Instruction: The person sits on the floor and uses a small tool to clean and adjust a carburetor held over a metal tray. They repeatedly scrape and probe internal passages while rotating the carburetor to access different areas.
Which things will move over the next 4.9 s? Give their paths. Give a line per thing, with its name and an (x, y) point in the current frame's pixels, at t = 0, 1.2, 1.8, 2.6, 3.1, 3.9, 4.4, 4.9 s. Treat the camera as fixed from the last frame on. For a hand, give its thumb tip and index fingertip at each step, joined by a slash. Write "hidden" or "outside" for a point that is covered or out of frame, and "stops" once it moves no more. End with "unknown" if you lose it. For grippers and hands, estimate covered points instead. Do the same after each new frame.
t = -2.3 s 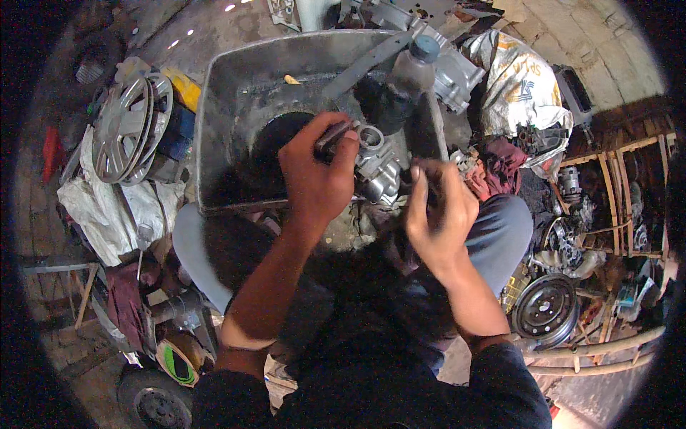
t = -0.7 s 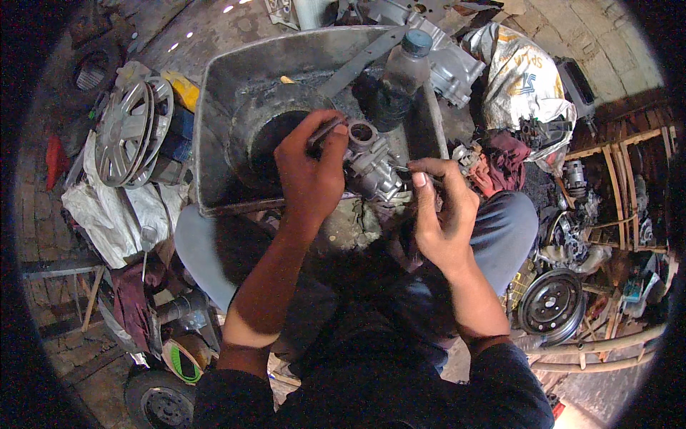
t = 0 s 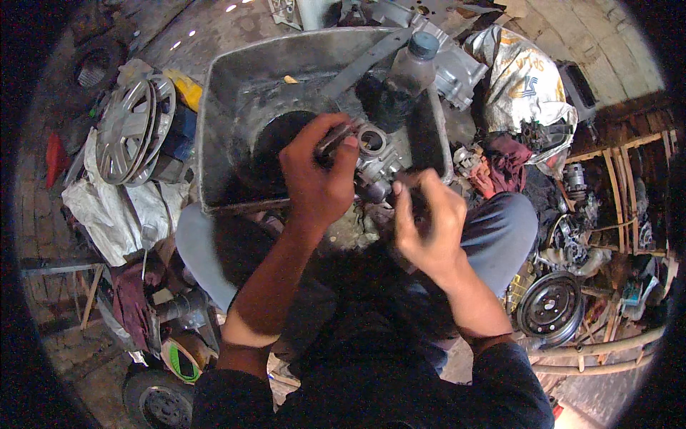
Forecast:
small thin metal tool: (405, 182) (403, 175) (411, 173) (414, 179) (417, 177) (421, 185) stops
left hand: (350, 135)/(347, 122) (350, 135)/(344, 121) (349, 136)/(344, 120) (348, 135)/(345, 121) (348, 141)/(346, 122) stops

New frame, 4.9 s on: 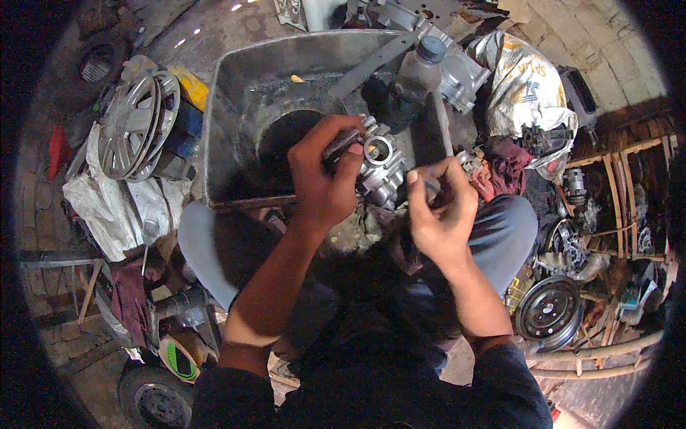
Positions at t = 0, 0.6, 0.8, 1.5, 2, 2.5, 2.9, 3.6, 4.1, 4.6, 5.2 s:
small thin metal tool: (424, 181) (431, 183) (424, 191) (438, 178) (425, 182) (411, 199) (404, 197) (401, 196) (416, 194) (411, 188) (421, 190)
left hand: (355, 145)/(356, 127) (354, 138)/(355, 125) (352, 136)/(355, 125) (334, 129)/(344, 119) (354, 125)/(373, 122) (357, 124)/(377, 123) (357, 137)/(376, 125) (352, 134)/(367, 122) (348, 134)/(361, 121) (344, 132)/(356, 119) (341, 130)/(352, 117)
right hand: (408, 179)/(417, 184) (417, 175)/(421, 181) (413, 182)/(417, 185) (438, 178)/(440, 170) (435, 187)/(433, 181) (413, 208)/(409, 195) (407, 206)/(407, 199) (406, 201)/(407, 194) (406, 188)/(405, 193) (406, 182)/(402, 194) (418, 179)/(411, 187)

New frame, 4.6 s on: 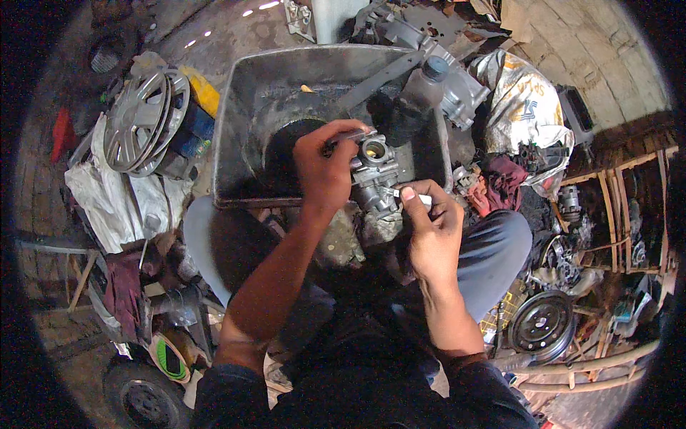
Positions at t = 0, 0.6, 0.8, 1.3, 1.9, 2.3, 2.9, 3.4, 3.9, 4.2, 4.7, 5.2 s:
small thin metal tool: (412, 196) (420, 198) (412, 201) (410, 202) (435, 169) (417, 175) (400, 196) (398, 198) (392, 196) (386, 200) (409, 207) (398, 197)
left hand: (351, 141)/(363, 130) (349, 139)/(360, 128) (350, 138)/(361, 127) (349, 137)/(358, 128) (338, 127)/(357, 123) (336, 131)/(358, 124) (344, 134)/(359, 127) (351, 139)/(357, 128) (348, 142)/(353, 128) stops
right hand: (407, 190)/(403, 201) (418, 187)/(412, 195) (410, 195)/(407, 198) (402, 190)/(400, 201) (438, 168)/(439, 165) (421, 178)/(420, 170) (403, 198)/(403, 189) (395, 203)/(397, 197) (395, 201)/(396, 196) (394, 198)/(395, 195) (405, 200)/(405, 193) (394, 202)/(396, 191)

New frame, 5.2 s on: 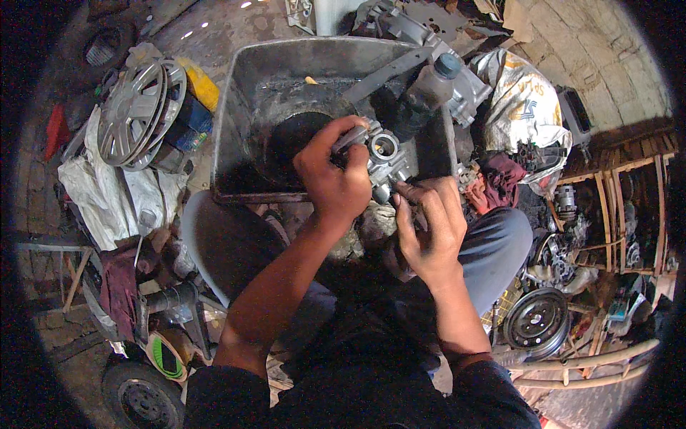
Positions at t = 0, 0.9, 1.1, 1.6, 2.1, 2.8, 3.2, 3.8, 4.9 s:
small thin metal tool: (406, 193) (419, 192) (421, 193) (423, 193) (421, 186) (423, 181) (413, 182) (404, 192) (414, 178)
left hand: (355, 142)/(359, 122) (367, 137)/(365, 124) (373, 140)/(368, 123) (374, 147)/(370, 125) (370, 145)/(368, 124) stops
right hand: (401, 198)/(405, 187) (413, 192)/(413, 184) (413, 194)/(414, 184) (415, 190)/(419, 186) (409, 191)/(416, 189) (423, 181)/(426, 182) (414, 186)/(417, 182) (410, 192)/(409, 187) (424, 182)/(423, 176)

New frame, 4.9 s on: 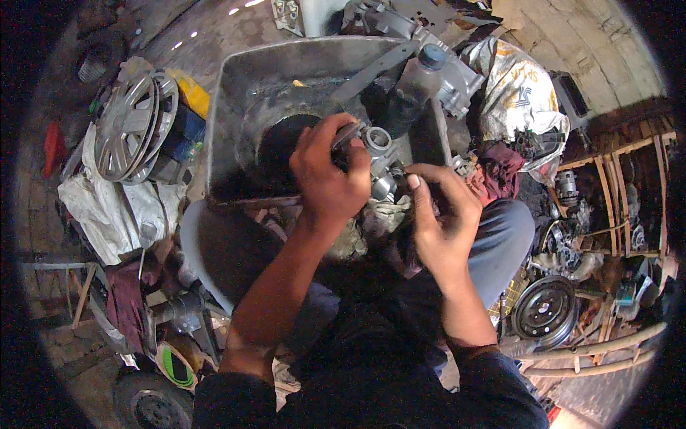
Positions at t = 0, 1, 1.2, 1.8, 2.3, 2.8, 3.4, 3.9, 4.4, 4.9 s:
small thin metal tool: (407, 175) (399, 190) (403, 182) (403, 178) (409, 172) (405, 172) (434, 149) (453, 148) hidden hidden
clear plastic bottle with blue cap: (414, 88) (414, 88) (414, 88) (414, 88) (414, 88) (414, 88) (414, 88) (414, 88) (422, 86) (495, 179)
left hand: (356, 142)/(351, 121) (355, 141)/(351, 120) (356, 141)/(352, 121) (355, 140)/(352, 121) (356, 140)/(351, 120) (354, 140)/(350, 121) (340, 134)/(344, 119) (342, 132)/(346, 121) (345, 130)/(348, 121) (346, 128)/(348, 123)
right hand: (417, 178)/(416, 172) (409, 188)/(405, 182) (408, 192)/(407, 183) (407, 193)/(407, 183) (415, 182)/(414, 173) (407, 187)/(405, 178) (439, 150)/(438, 139) (436, 140)/(442, 132) (405, 89)/(434, 66) (478, 189)/(491, 137)

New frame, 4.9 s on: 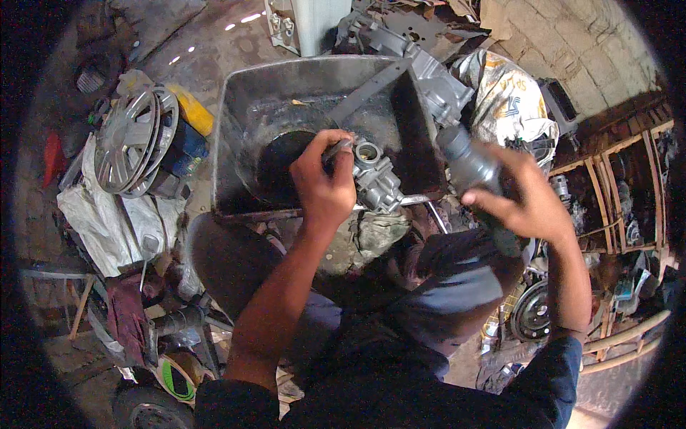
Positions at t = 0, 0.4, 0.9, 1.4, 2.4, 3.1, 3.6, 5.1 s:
silver metal carburetor: (373, 175) (372, 173) (371, 172) (372, 172) (372, 173) (371, 165) (334, 136) (320, 139)
clear plastic bottle with blue cap: (482, 184) (464, 205) (464, 204) (466, 200) (468, 199) (471, 173) (453, 89) (415, 121)
left hand: (344, 144)/(346, 138) (342, 139)/(343, 137) (342, 140)/(343, 138) (343, 138)/(343, 138) (343, 139)/(344, 139) (379, 159)/(348, 138) (334, 138)/(297, 125) (318, 147)/(285, 127)
right hand: (468, 196)/(479, 147) (457, 226)/(457, 179) (462, 227)/(458, 175) (475, 225)/(463, 172) (487, 219)/(466, 162) (477, 192)/(473, 135) (436, 83)/(457, 65) (409, 190)/(391, 181)

